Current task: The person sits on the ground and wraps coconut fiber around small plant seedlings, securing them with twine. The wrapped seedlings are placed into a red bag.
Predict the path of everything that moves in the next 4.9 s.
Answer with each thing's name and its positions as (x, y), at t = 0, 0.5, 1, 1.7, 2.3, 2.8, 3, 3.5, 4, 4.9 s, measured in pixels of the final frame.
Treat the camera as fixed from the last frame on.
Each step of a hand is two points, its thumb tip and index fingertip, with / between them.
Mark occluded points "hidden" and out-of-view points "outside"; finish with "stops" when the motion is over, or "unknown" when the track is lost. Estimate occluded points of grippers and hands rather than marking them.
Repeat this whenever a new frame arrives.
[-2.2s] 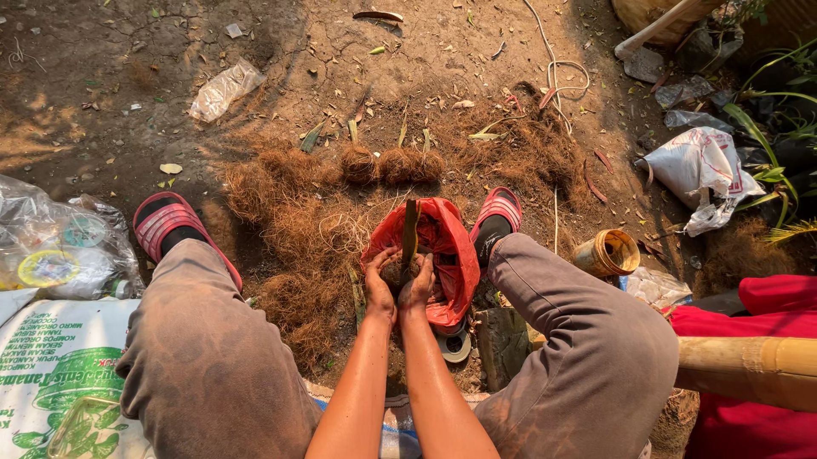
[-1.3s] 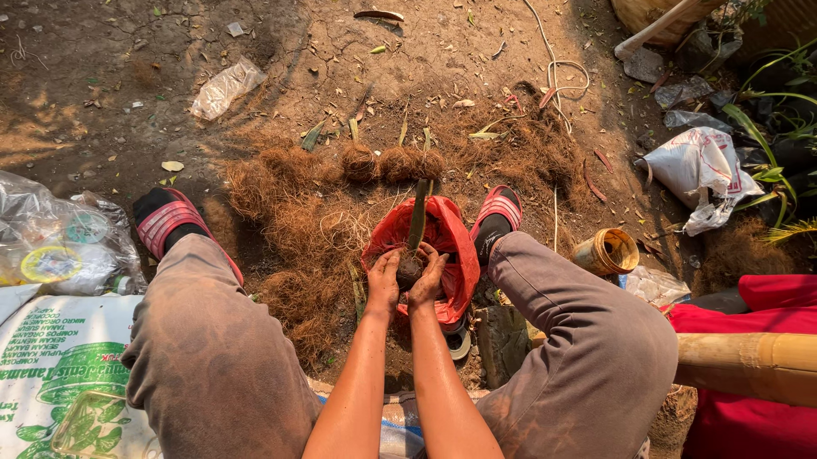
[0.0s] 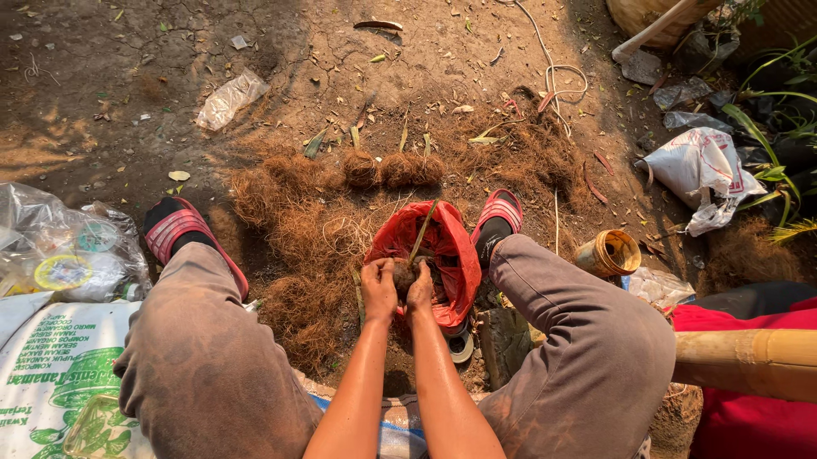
seedling with soil ball: (406, 269) (384, 272) (395, 275) (373, 276) (382, 280) (381, 280) (380, 275) (407, 270) (407, 269) (402, 277)
left hand: (389, 260)/(388, 263) (391, 272)/(379, 266) (408, 288)/(393, 272) (386, 282)/(369, 273) (397, 286)/(385, 276) (397, 281)/(381, 276) (395, 276)/(373, 273) (411, 268)/(409, 262) (412, 271)/(405, 262) (403, 275)/(403, 269)
right hand: (423, 261)/(400, 261) (418, 265)/(397, 259) (428, 267)/(394, 260) (422, 290)/(425, 287) (419, 272)/(426, 249) (420, 265)/(427, 250) (425, 245)/(430, 245) (419, 261)/(419, 258) (423, 261)/(422, 258) (422, 274)/(427, 252)

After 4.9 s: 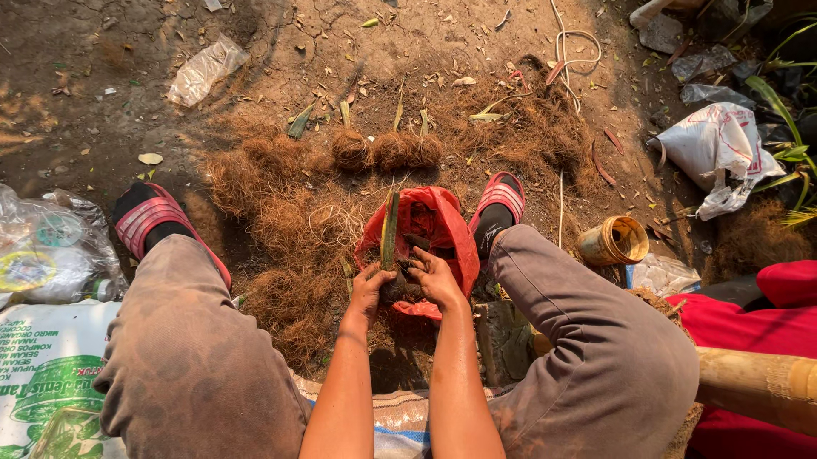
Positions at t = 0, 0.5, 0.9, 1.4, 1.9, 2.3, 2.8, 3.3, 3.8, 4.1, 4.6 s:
seedling with soil ball: (389, 274) (386, 276) (381, 274) (379, 271) (382, 255) (401, 252) (397, 253) (385, 254) stops
dark clump of soil: (412, 264) (409, 265) (402, 267) (405, 262) (419, 258) (425, 256) (424, 250) (430, 246) (411, 257) (412, 260) hidden
left hand: (390, 273)/(390, 266) (385, 266)/(392, 268) (380, 264)/(379, 263) (380, 259)/(381, 255) (405, 275)/(377, 242) (401, 259)/(396, 238) (412, 264)/(398, 247) (399, 264)/(389, 258) (401, 257)/(384, 247) (402, 259)/(385, 246) (406, 262)/(381, 238)
right hand: (410, 271)/(415, 247) (414, 263)/(413, 259) (395, 273)/(400, 266) (402, 269)/(409, 259) (412, 256)/(415, 249) (422, 252)/(422, 244) (415, 249)/(418, 239) (419, 243)/(425, 231) (405, 262)/(405, 248) (406, 270)/(407, 251) (410, 260)/(411, 247)

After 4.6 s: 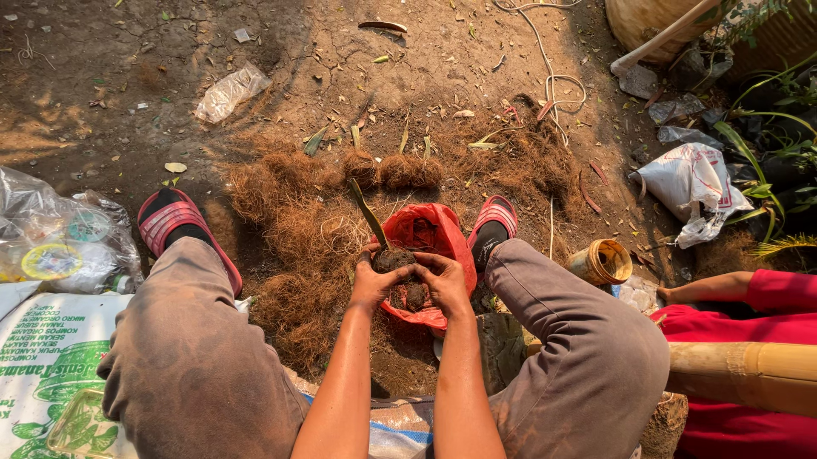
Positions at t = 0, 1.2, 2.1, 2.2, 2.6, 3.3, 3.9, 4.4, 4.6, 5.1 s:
seedling with soil ball: (392, 259) (419, 262) (418, 268) (417, 269) (408, 266) stops
left hand: (411, 266)/(387, 243) (431, 270)/(417, 248) (415, 261)/(415, 256) (418, 264)/(419, 259) (415, 270)/(411, 256) (417, 294)/(417, 256) (410, 258)/(405, 250) (387, 252)/(398, 250) stops
right hand: (414, 266)/(415, 254) (458, 248)/(429, 249) (442, 248)/(423, 257) (440, 250)/(421, 256) (434, 250)/(414, 249) (408, 270)/(409, 246) (421, 247)/(417, 236) (379, 278)/(403, 246) (381, 270)/(399, 253) (420, 263)/(416, 244)

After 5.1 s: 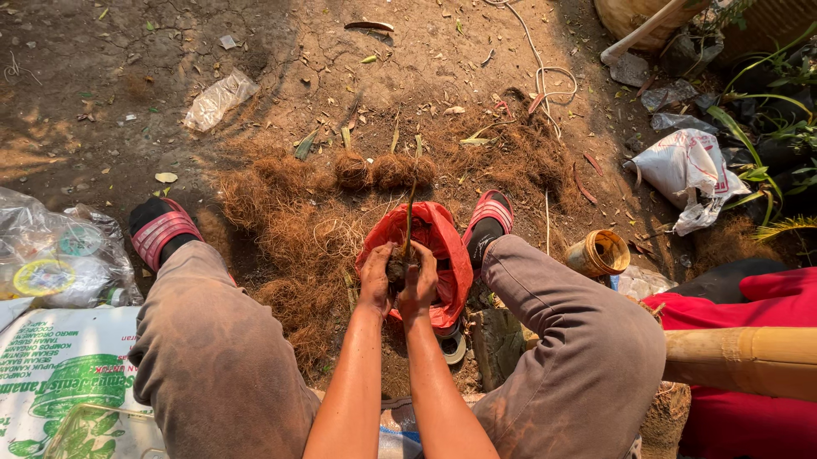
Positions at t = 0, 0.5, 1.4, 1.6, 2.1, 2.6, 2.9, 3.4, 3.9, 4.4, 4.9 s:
left hand: (385, 246)/(394, 243) (379, 246)/(391, 243) (394, 256)/(397, 245) (388, 248)/(394, 246) (383, 251)/(396, 244) (397, 255)/(402, 245) (374, 249)/(384, 239) (381, 252)/(395, 258) (381, 251)/(399, 255) (375, 243)/(407, 261) (386, 241)/(385, 255)
right hand: (414, 258)/(409, 241) (395, 271)/(403, 246) (406, 257)/(406, 243) (417, 254)/(405, 243) (422, 251)/(411, 241) (426, 248)/(418, 243) (408, 250)/(405, 244) (379, 266)/(388, 256) (383, 259)/(390, 254) (381, 268)/(393, 250) (402, 255)/(405, 255)

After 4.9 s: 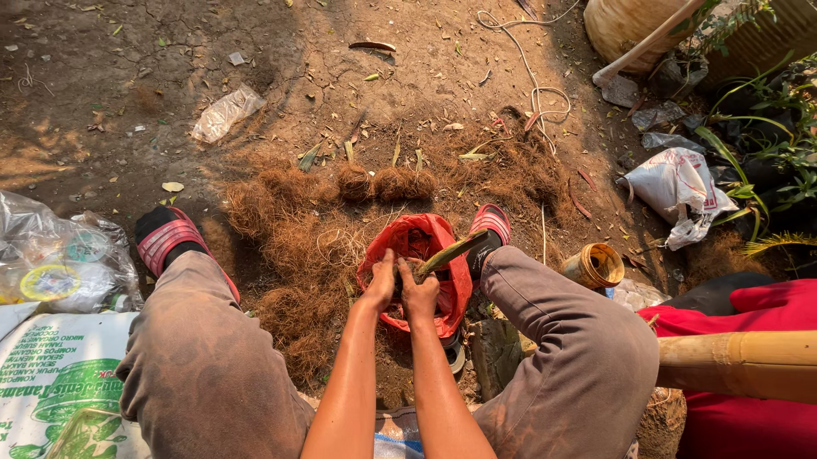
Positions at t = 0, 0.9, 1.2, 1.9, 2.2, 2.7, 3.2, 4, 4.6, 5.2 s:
left hand: (387, 250)/(386, 264) (406, 259)/(406, 255) (396, 252)/(411, 255) (397, 257)/(400, 264) (398, 257)/(401, 268) (416, 275)/(401, 261) (415, 277)/(410, 264) (396, 269)/(391, 246) (391, 255)/(404, 260) (401, 261)/(410, 265)
right hand: (403, 264)/(406, 264) (408, 264)/(420, 266) (445, 263)/(422, 256) (424, 263)/(409, 261) (436, 264)/(415, 265) (423, 264)/(422, 246) (424, 264)/(410, 254) (406, 269)/(397, 265) (423, 263)/(404, 257) (425, 259)/(410, 259)

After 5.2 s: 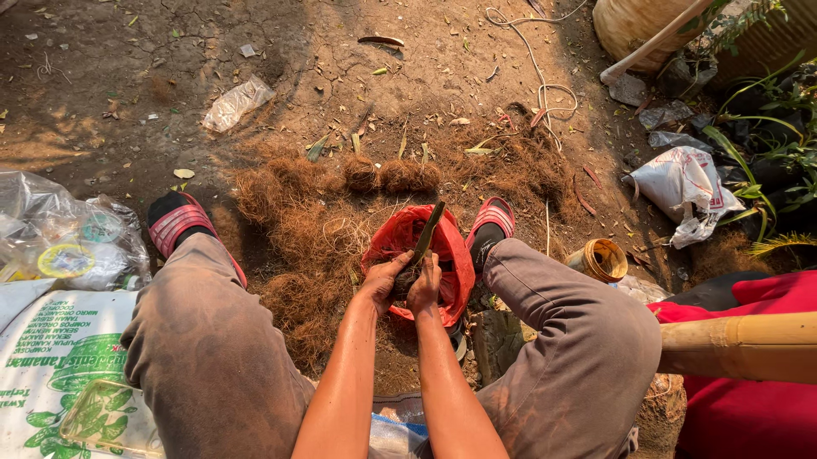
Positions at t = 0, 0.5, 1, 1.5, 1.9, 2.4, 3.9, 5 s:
seedling with soil ball: (408, 273) (407, 268) (417, 264) (413, 272) (414, 266) (400, 194) (307, 124) (293, 211)
tuft of brown coconut fiber: hidden hidden hidden hidden hidden hidden (278, 195) (337, 207)
left hand: (407, 252)/(416, 258) (395, 251)/(412, 255) (402, 253)/(405, 245) (405, 255)/(410, 253) (399, 249)/(395, 258) (408, 182)/(378, 181) (324, 116)/(307, 116) (292, 197)/(296, 206)
right hand: (430, 251)/(415, 251) (428, 259)/(409, 251) (441, 257)/(420, 246) (441, 247)/(409, 252) (444, 251)/(415, 256) (429, 184)/(400, 181) (301, 181)/(290, 177) (344, 187)/(342, 184)

